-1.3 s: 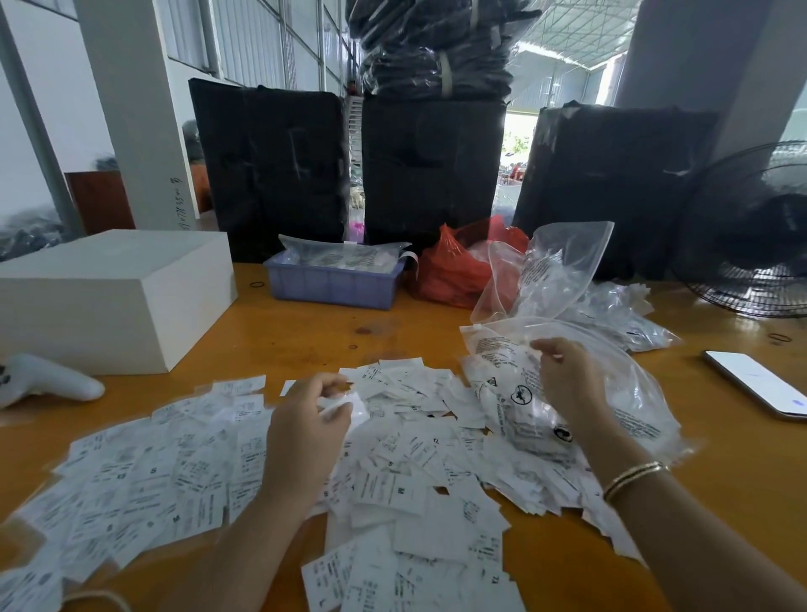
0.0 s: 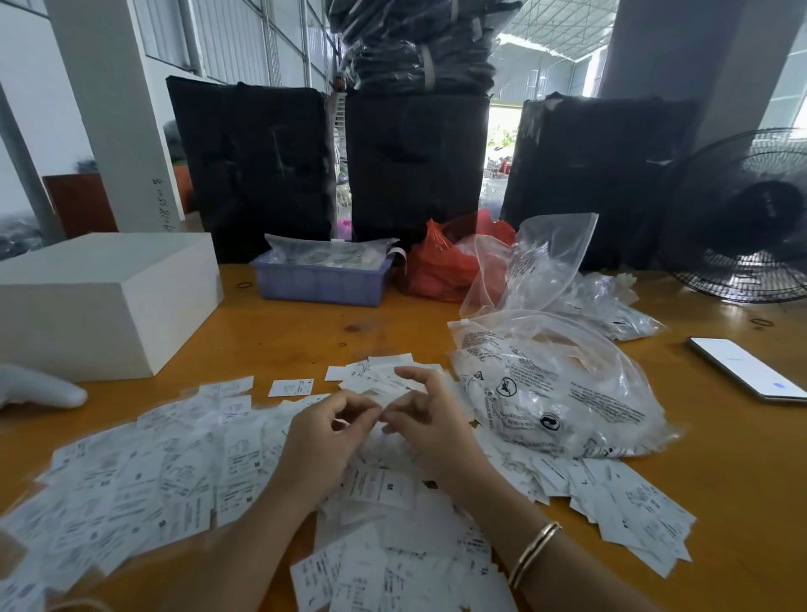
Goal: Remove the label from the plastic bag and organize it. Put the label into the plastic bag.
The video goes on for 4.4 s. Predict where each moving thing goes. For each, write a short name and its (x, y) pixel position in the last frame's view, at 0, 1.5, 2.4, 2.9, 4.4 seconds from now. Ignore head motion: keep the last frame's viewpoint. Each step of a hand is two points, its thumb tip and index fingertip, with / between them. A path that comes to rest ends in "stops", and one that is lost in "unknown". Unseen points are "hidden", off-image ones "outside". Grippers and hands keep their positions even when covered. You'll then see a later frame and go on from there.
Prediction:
small clear plastic sleeve: (382, 414) (383, 415) (386, 424) stops
white printed label: hidden (427, 402) (406, 423) (417, 414) (403, 423)
left hand: (377, 410)/(382, 411) (365, 405)/(379, 386) (386, 416)/(403, 401) (381, 416)/(400, 398) (388, 421)/(391, 404)
right hand: (381, 413)/(391, 372) (432, 390)/(439, 363) (402, 410)/(403, 384) (419, 400)/(418, 374) (412, 411)/(408, 382)

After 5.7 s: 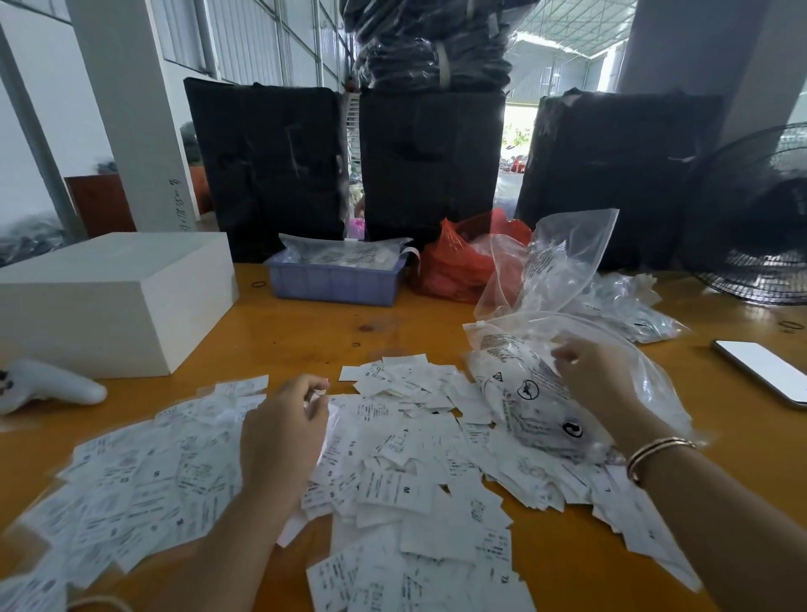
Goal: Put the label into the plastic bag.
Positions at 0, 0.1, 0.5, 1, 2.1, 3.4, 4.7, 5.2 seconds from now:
small clear plastic sleeve: hidden hidden (546, 363) (407, 418) (374, 408) (397, 415) (401, 423) (400, 430)
white printed label: hidden hidden hidden hidden (389, 442) (441, 389) (414, 417) (400, 430)
left hand: (326, 392)/(326, 380) (327, 394)/(324, 374) (369, 414)/(379, 397) (404, 412)/(411, 396) (365, 395)/(371, 386) (386, 397)/(392, 405) (399, 411)/(398, 400) (399, 417)/(402, 408)
right hand: (561, 355)/(553, 356) (541, 378)/(559, 399) (550, 356)/(551, 367) (412, 390)/(388, 390) (396, 436)/(388, 429) (449, 398)/(431, 382) (419, 419)/(420, 386) (406, 425)/(392, 419)

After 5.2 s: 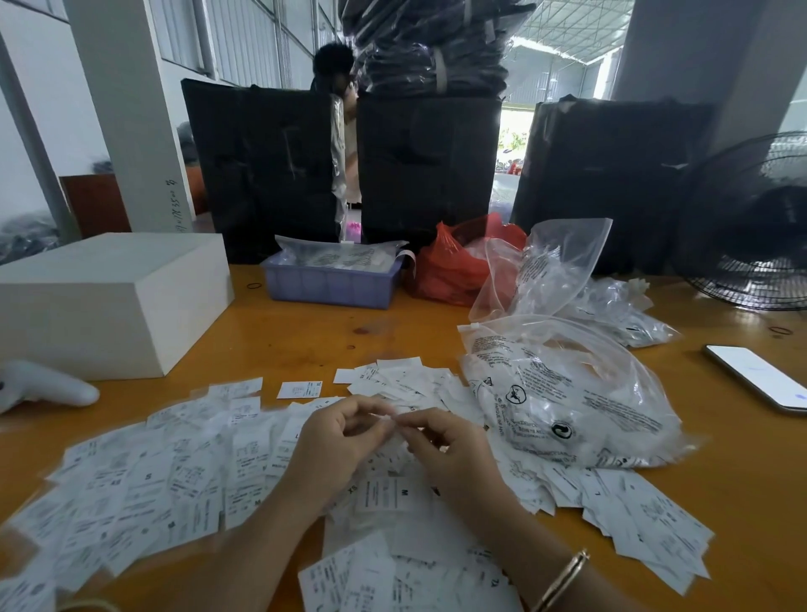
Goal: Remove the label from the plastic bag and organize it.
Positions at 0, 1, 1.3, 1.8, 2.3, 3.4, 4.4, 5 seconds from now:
small clear plastic sleeve: hidden hidden hidden (548, 350) (399, 420) (390, 416) (394, 424) (398, 424)
white printed label: hidden hidden hidden hidden hidden (425, 399) (420, 418) (402, 419)
left hand: (393, 420)/(395, 411) (318, 407)/(318, 391) (362, 419)/(374, 408) (370, 409)/(383, 403) (407, 415)/(406, 396) (374, 394)/(386, 401) (383, 401)/(389, 418) (389, 412)/(387, 406)
right hand: (399, 428)/(386, 422) (549, 385)/(554, 404) (534, 374)/(539, 387) (546, 338)/(539, 349) (399, 413)/(393, 425) (431, 407)/(431, 409) (425, 410)/(418, 411) (421, 411)/(421, 408)

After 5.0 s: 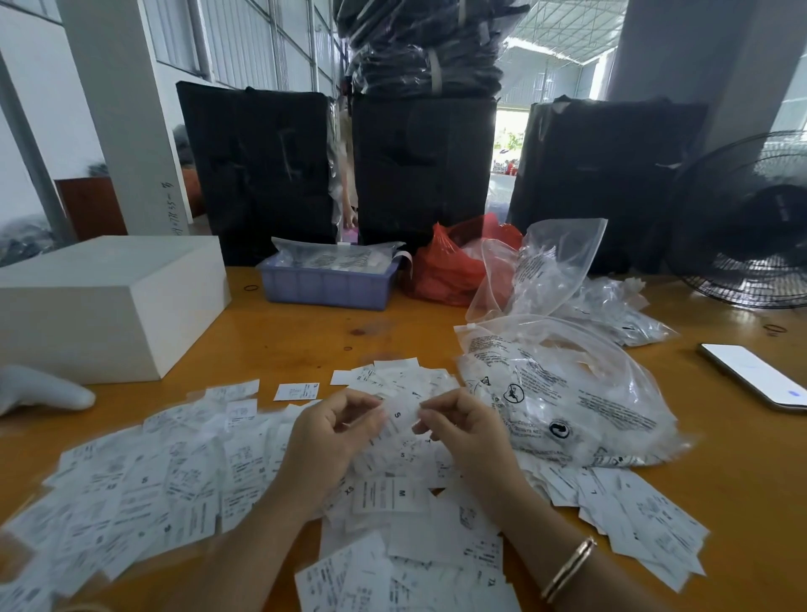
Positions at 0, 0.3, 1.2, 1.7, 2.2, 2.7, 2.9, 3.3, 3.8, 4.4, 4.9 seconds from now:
small clear plastic sleeve: hidden hidden hidden (436, 368) (391, 416) (366, 406) (364, 401) (371, 402) (401, 422) (400, 440) (400, 442)
white printed label: hidden hidden hidden hidden hidden hidden hidden (409, 434) (444, 397) (427, 408) (431, 410)
left hand: (386, 413)/(384, 407) (389, 414)/(387, 410) (333, 409)/(335, 398) (383, 408)/(388, 389) (389, 421)/(390, 401) (357, 388)/(356, 394) (349, 388)/(355, 388) (356, 389)/(370, 381) (392, 417)/(403, 402) (396, 424)/(404, 428) (395, 424)/(407, 430)
right hand: (418, 412)/(418, 409) (397, 431)/(399, 434) (539, 378)/(539, 389) (445, 362)/(446, 357) (397, 421)/(399, 390) (410, 429)/(403, 414) (403, 429)/(402, 415) (392, 428)/(402, 427) (427, 397)/(431, 362) (416, 405)/(407, 396) (413, 408)/(417, 396)

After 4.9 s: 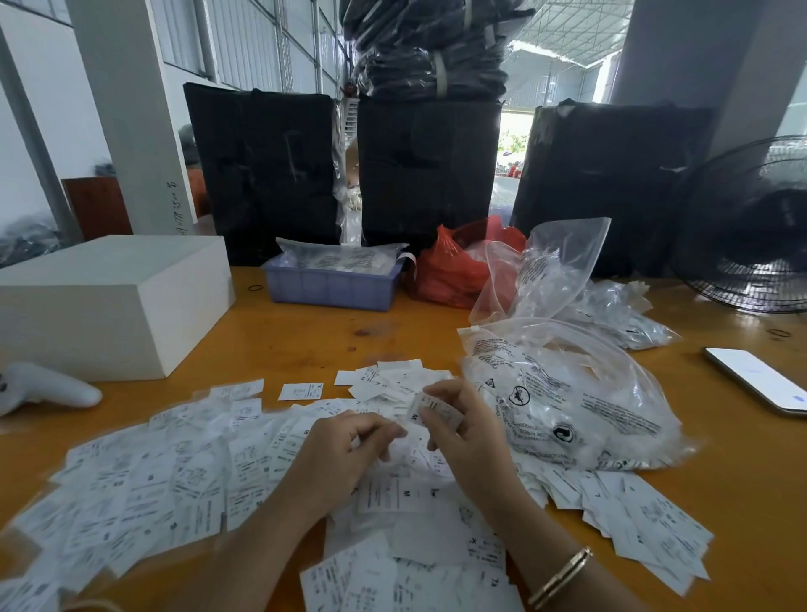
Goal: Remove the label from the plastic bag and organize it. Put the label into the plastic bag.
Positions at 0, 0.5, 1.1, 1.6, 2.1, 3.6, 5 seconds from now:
small clear plastic sleeve: (405, 443) (402, 442) (401, 433) (401, 433) (400, 432) (395, 433) (395, 425)
white printed label: (435, 411) (421, 440) (430, 405) (428, 404) (429, 402) (423, 411) (420, 405)
left hand: (400, 425)/(411, 431) (403, 425)/(408, 430) (392, 418)/(401, 418) (393, 419)/(400, 419) (393, 420)/(401, 419) (391, 415)/(395, 414) (390, 418)/(392, 401)
right hand: (417, 409)/(422, 397) (416, 434)/(401, 417) (438, 397)/(434, 390) (432, 401)/(432, 392) (434, 399)/(434, 395) (426, 410)/(424, 400) (431, 409)/(428, 392)

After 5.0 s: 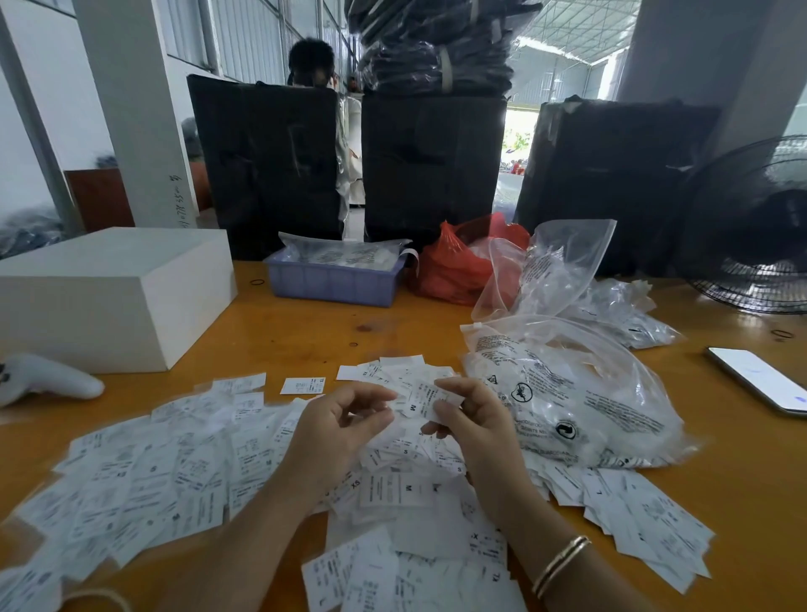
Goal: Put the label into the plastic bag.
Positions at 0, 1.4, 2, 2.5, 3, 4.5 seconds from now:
white printed label: (422, 400) (416, 427) (435, 400) (428, 407) (431, 402) (419, 417)
left hand: (392, 412)/(395, 396) (393, 416)/(394, 397) (397, 413)/(399, 411) (399, 415)/(401, 420) (400, 413)/(402, 424) (395, 409)/(397, 418)
right hand: (433, 404)/(431, 388) (417, 425)/(405, 411) (437, 401)/(431, 387) (425, 408)/(421, 391) (430, 403)/(428, 387) (418, 418)/(409, 399)

